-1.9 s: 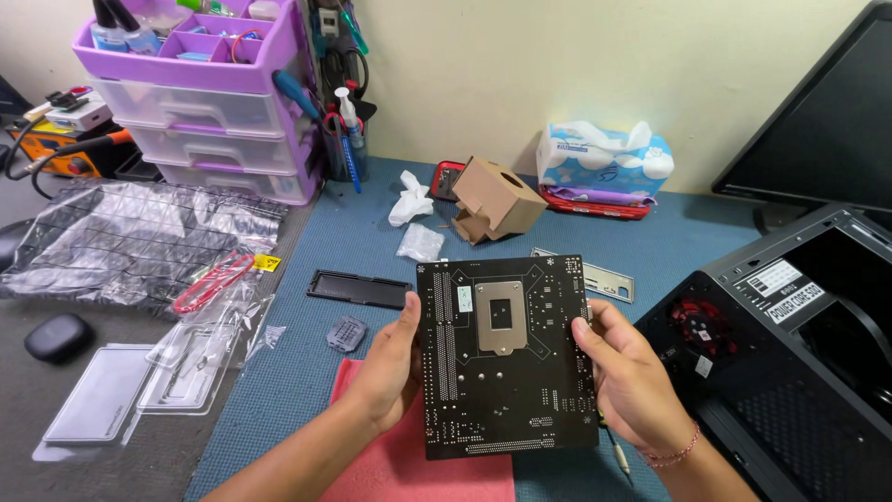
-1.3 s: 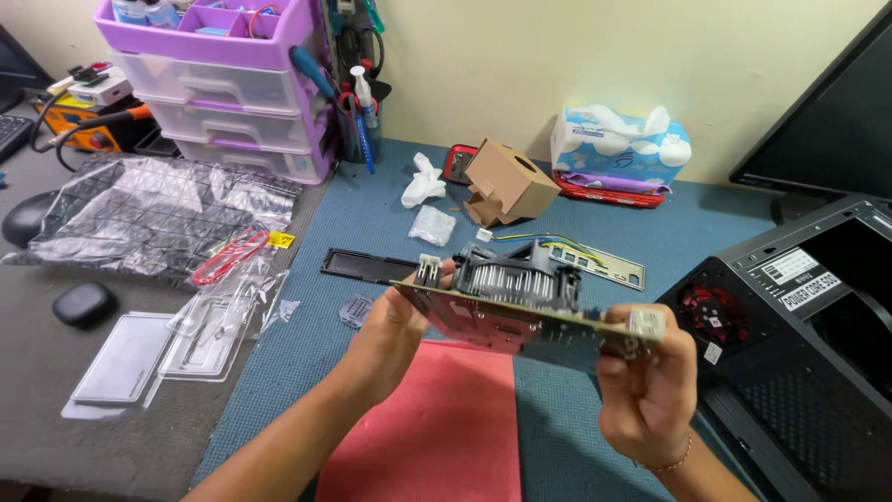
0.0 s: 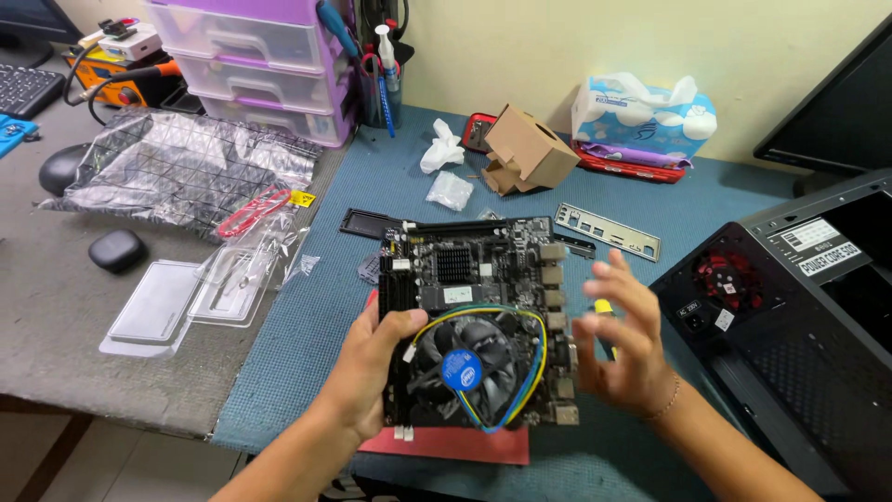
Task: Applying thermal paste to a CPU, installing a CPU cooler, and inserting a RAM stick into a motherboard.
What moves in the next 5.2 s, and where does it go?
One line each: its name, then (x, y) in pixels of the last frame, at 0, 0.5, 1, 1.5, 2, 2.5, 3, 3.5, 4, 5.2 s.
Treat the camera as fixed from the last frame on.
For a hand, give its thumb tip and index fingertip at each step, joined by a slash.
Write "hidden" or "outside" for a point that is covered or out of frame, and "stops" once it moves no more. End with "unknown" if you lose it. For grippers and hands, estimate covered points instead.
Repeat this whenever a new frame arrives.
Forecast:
black motherboard with Intel CPU cooler: (474, 326) (501, 283) (495, 294) (499, 300) (500, 300) (494, 292) (461, 258) (468, 263) (468, 264) (476, 283)
left hand: (421, 312)/(410, 296) (467, 265)/(459, 267) (465, 280)/(456, 278) (463, 287)/(455, 282) (462, 286)/(454, 281) (454, 278)/(449, 279) (429, 255)/(427, 262) (435, 260)/(429, 265) (432, 258)/(428, 262) (402, 260)/(430, 261)
right hand: (586, 333)/(592, 313) (538, 269)/(530, 245) (534, 285)/(520, 276) (532, 292)/(509, 285) (534, 291)/(509, 283) (542, 285)/(519, 291) (522, 310)/(509, 293) (523, 311)/(513, 288) (522, 310)/(514, 289) (555, 325)/(546, 292)

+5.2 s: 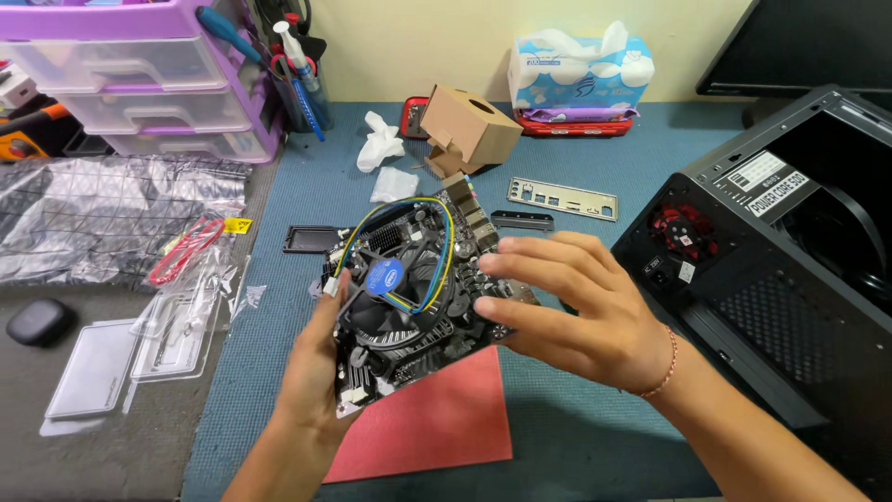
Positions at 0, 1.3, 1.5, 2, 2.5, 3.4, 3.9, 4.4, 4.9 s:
black motherboard with Intel CPU cooler: (418, 297) (420, 266) (444, 267) (471, 227) (473, 225) (459, 257) (452, 315) (460, 336) (474, 347)
left hand: (340, 284)/(373, 277) (336, 236)/(380, 227) (358, 233)/(401, 234) (369, 223)/(409, 206) (357, 221)/(404, 208) (335, 343)/(408, 316) (334, 354)/(329, 300) (394, 333)/(396, 286) (413, 327)/(415, 303)
right hand: (500, 333)/(482, 301) (502, 308)/(471, 279) (513, 324)/(490, 268) (529, 246)/(526, 181) (538, 245)/(530, 171) (526, 213)/(507, 173) (485, 232)/(467, 233) (509, 270)/(489, 251) (551, 317)/(506, 261)

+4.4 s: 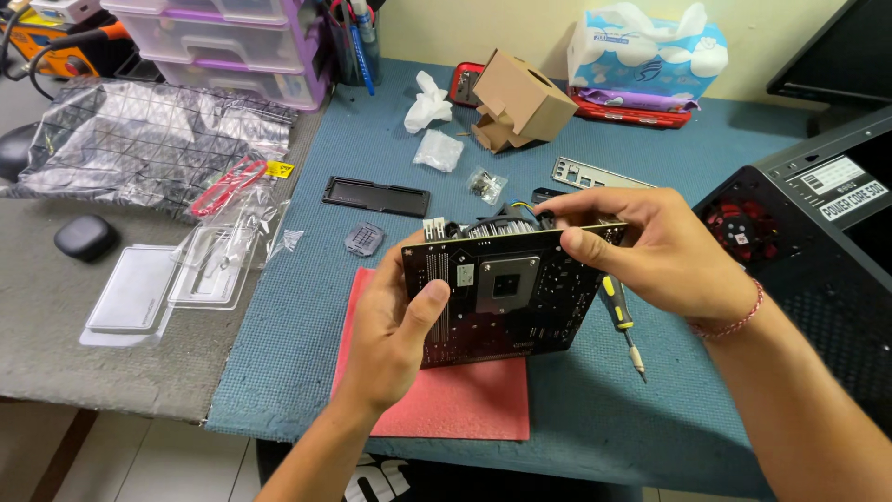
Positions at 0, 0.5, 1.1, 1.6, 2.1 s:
black motherboard with Intel CPU cooler: (502, 296) (519, 306) (513, 305) (509, 306) (486, 373)
left hand: (439, 282)/(442, 238) (464, 275)/(466, 253) (456, 265)/(464, 254) (448, 256)/(458, 245) unknown
right hand: (561, 235)/(540, 215) (604, 285)/(557, 227) (556, 330)/(554, 324) (555, 329)/(551, 318) (575, 366)/(557, 327)

